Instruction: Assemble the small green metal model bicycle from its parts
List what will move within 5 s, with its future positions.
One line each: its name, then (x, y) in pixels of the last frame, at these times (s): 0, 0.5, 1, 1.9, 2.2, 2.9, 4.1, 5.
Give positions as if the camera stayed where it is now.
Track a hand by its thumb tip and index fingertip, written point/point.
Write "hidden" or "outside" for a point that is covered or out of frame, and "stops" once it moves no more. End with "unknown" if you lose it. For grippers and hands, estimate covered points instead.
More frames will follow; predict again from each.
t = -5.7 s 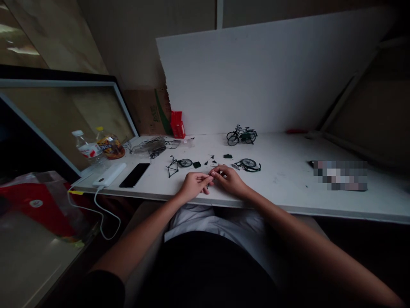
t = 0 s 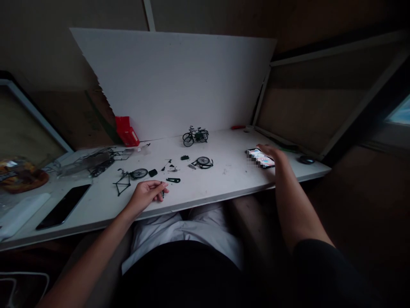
small metal crank with axle: (164, 191) (164, 190) (164, 190) (167, 182) (167, 182) (167, 182) (168, 185) (168, 186)
left hand: (168, 184)/(167, 190) (168, 184)/(168, 190) (169, 183)/(168, 189) (168, 179)/(170, 185) (168, 180)/(170, 185) (169, 181)/(173, 182) (169, 185)/(172, 191) (169, 187)/(172, 193)
right hand: (256, 146)/(259, 150) (254, 146)/(263, 153) (261, 147)/(262, 151) (170, 181)/(168, 181) (171, 181)/(170, 183) (170, 181)/(170, 182) (168, 184)/(169, 184) (169, 187)/(170, 186)

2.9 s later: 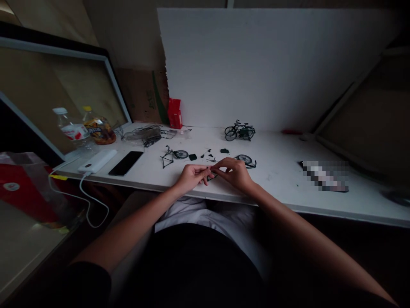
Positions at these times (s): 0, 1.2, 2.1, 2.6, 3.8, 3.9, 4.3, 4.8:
left hand: (213, 170)/(213, 171) (210, 173)/(211, 180) (209, 175)/(210, 182) (208, 177)/(211, 182) (212, 170)/(213, 173) stops
right hand: (213, 170)/(212, 170) (212, 172)/(211, 172) (212, 175)/(211, 175) (212, 175)/(211, 176) (233, 149)/(229, 149) (243, 148)/(239, 149) (253, 159)/(251, 160) unknown

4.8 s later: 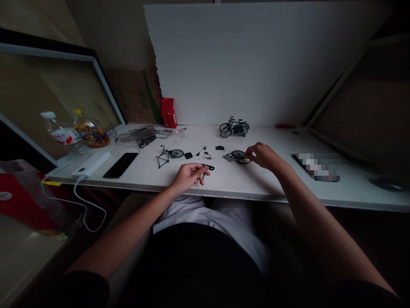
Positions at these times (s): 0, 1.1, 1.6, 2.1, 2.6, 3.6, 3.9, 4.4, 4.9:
small metal crank with axle: (204, 172) (202, 161) (202, 162) (202, 161) (204, 162) stops

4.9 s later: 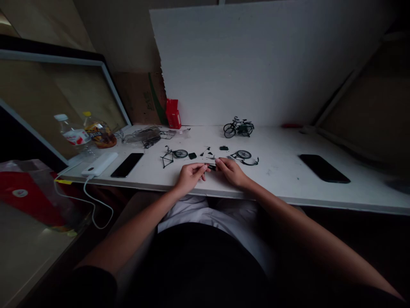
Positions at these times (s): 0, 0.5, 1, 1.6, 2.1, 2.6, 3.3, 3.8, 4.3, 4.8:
small metal crank with axle: (208, 165) (208, 165) (207, 165) (198, 161) (199, 161) (200, 163) stops
left hand: (208, 165)/(210, 169) (209, 166)/(210, 169) (208, 165)/(210, 168) (196, 156)/(197, 158) (195, 154)/(196, 158) (201, 158)/(197, 162) (204, 161)/(197, 163) (206, 162)/(206, 162) (204, 164)/(206, 166) (204, 165)/(206, 167)
right hand: (216, 160)/(219, 170) (217, 159)/(220, 172) (217, 159)/(218, 172) (209, 158)/(208, 158) (212, 156)/(211, 156) (209, 158)/(209, 158) (209, 157)/(210, 157) (211, 154)/(210, 157) (210, 161)/(208, 164) (210, 163)/(207, 164)

